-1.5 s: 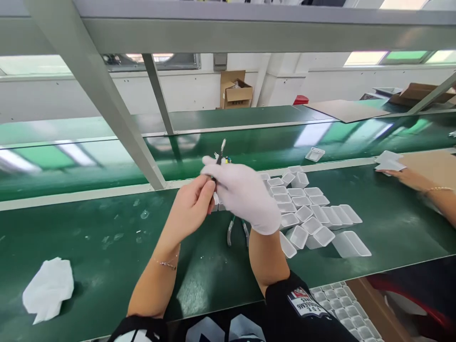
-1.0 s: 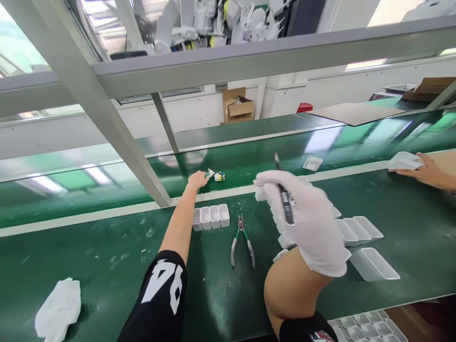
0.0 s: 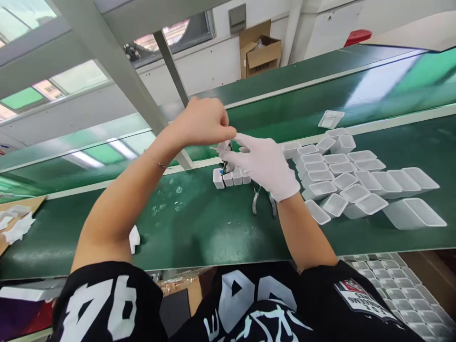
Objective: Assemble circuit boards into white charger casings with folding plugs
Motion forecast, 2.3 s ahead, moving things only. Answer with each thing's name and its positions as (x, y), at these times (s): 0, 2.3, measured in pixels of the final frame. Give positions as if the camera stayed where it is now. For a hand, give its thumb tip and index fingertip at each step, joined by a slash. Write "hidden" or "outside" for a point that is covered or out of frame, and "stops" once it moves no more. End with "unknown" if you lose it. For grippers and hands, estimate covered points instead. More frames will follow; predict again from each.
white charger casing: (219, 178) (191, 170)
left hand: (223, 132)/(214, 142) (207, 180)/(198, 130)

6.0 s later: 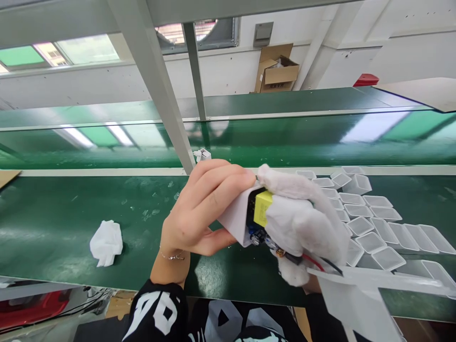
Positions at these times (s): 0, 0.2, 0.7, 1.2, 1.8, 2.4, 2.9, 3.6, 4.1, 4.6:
circuit board with wired white plug cover: hidden hidden hidden (268, 208) (264, 205) (180, 215) (181, 223) (196, 221) (253, 219) (232, 222)
white charger casing: (241, 215) (240, 215) (239, 213) (241, 195) (247, 194) (202, 209) (192, 227) (206, 217) (243, 200) (233, 199)
left hand: (251, 224)/(262, 181) (251, 224)/(262, 181) (246, 220)/(262, 179) (247, 208)/(259, 169) (252, 206)/(266, 175) (207, 226)/(195, 196) (200, 237)/(191, 215) (203, 234)/(196, 215) (242, 217)/(256, 190) (215, 212)/(238, 190)

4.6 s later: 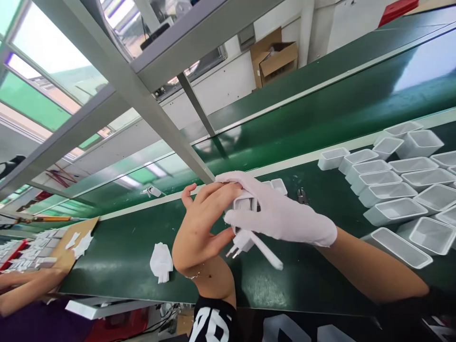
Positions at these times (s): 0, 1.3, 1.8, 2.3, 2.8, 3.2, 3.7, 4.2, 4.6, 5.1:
circuit board with wired white plug cover: (245, 223) (242, 204) (253, 206) (262, 210) (261, 213) (252, 203) (255, 201) (255, 200) (261, 201) (258, 203)
white charger casing: (242, 202) (230, 192) (240, 192) (250, 189) (251, 188) (236, 188) (241, 189) (242, 186) (247, 188) (246, 188)
left hand: (230, 217)/(243, 193) (233, 203)/(233, 180) (246, 203)/(242, 180) (248, 201)/(253, 180) (248, 201)/(253, 180) (241, 198)/(235, 177) (245, 200)/(246, 177) (242, 196)/(244, 176) (250, 198)/(255, 177) (248, 198)/(249, 179)
right hand: (222, 215)/(214, 183) (245, 195)/(252, 208) (257, 180)/(264, 192) (251, 190)/(231, 177) (240, 197)/(228, 185) (252, 190)/(255, 204) (254, 189)/(262, 201) (258, 184)/(264, 194) (263, 184)/(268, 196) (267, 188)/(279, 200)

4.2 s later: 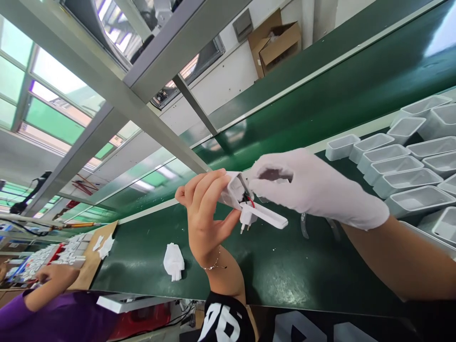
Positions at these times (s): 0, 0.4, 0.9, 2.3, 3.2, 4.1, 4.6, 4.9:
circuit board with wired white plug cover: (247, 203) (255, 203) (251, 206) (257, 218) (250, 204) (222, 164) (215, 155) (226, 164)
white charger casing: (234, 190) (239, 191) (237, 192) (246, 191) (241, 183) (205, 163) (222, 150) (229, 163)
left hand: (236, 199)/(234, 180) (244, 201)/(244, 180) (241, 200)/(238, 183) (256, 217)/(243, 188) (253, 197)/(241, 172) (189, 163)/(213, 157) (226, 150)/(217, 147) (232, 156)/(226, 156)
right hand: (250, 186)/(257, 197) (257, 185)/(263, 198) (260, 189)/(273, 201) (236, 195)/(223, 182) (232, 176)/(230, 184) (266, 129)/(245, 127) (322, 102)/(267, 107) unknown

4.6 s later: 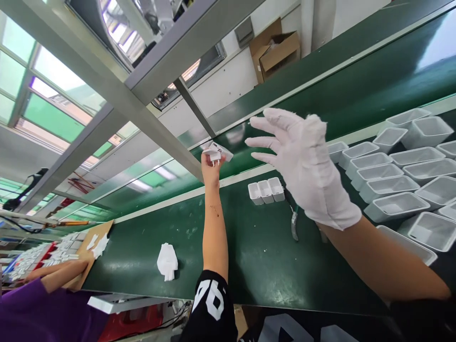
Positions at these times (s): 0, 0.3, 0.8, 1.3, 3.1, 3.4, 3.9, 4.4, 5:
circuit board with wired white plug cover: (212, 156) (222, 165) (148, 198) stops
white charger casing: (219, 151) (226, 164) (204, 178) stops
left hand: (223, 151)/(214, 148) (229, 158)/(224, 158) (192, 211)/(181, 171) (247, 327)/(254, 248) (312, 218)/(303, 226) (326, 224)/(302, 221) (312, 214)/(301, 232) unknown
right hand: (303, 111)/(258, 112) (406, 86)/(297, 80) (258, 166)/(241, 138) (351, 96)/(262, 90) (381, 102)/(286, 80) (372, 93)/(299, 86) (417, 84)/(379, 55) outside/(352, 93) (374, 120)/(317, 132)

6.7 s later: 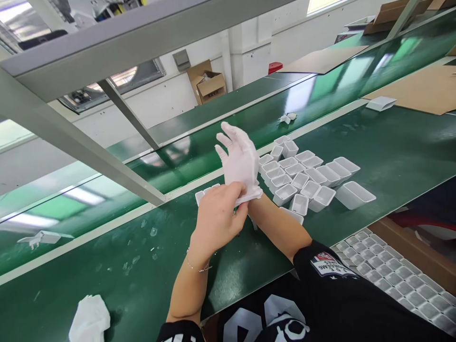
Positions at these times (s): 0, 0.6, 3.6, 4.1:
left hand: (241, 199)/(244, 203) (250, 198)/(247, 212) (264, 197)/(252, 196) (260, 203)/(243, 210)
right hand: (240, 132)/(229, 129) (245, 131)/(238, 121) (221, 147)/(211, 178) (262, 134)/(260, 146)

